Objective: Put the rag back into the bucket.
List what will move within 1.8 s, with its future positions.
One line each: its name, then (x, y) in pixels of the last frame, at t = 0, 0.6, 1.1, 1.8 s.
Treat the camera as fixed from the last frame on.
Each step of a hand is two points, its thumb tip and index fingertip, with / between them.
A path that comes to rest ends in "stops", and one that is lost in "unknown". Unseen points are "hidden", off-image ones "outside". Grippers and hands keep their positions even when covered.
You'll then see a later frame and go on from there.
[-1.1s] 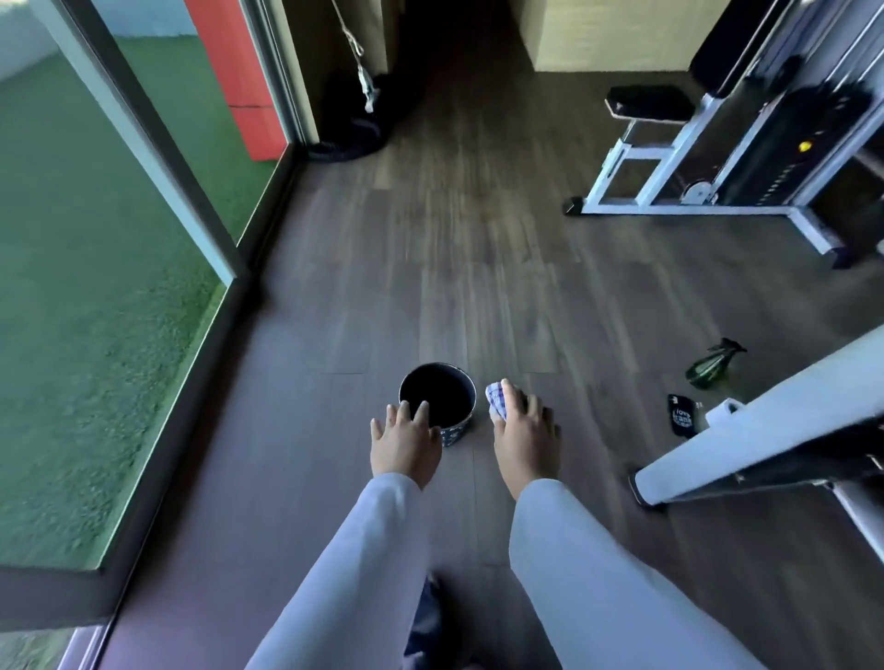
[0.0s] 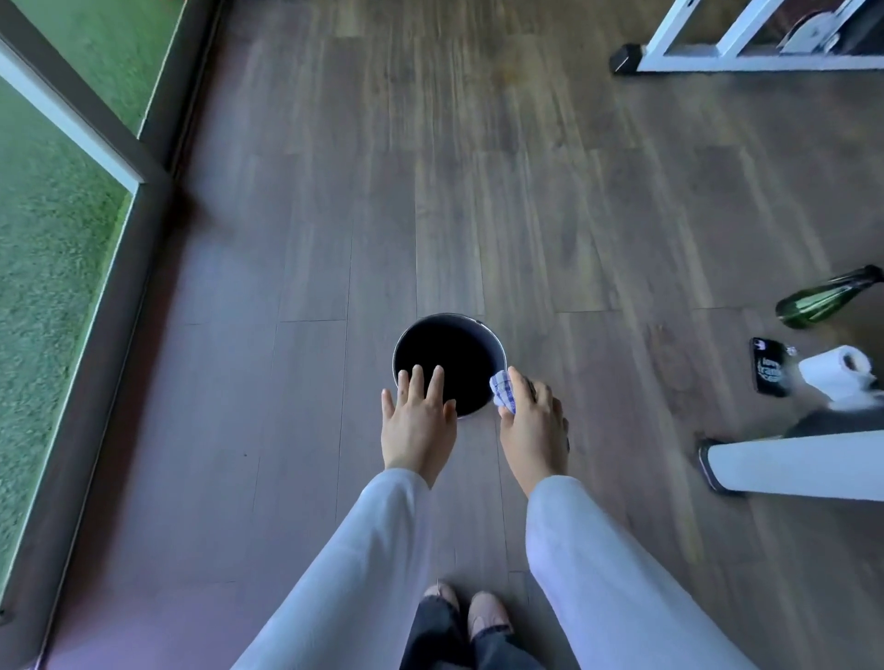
blue and white checkered rag: (503, 392) (470, 390) (466, 403) (465, 408)
left hand: (446, 393)/(435, 356) (440, 416)/(432, 390) stops
right hand: (511, 405)/(517, 364) (468, 402)/(471, 381) (468, 413)/(467, 394) (472, 438)/(467, 392)

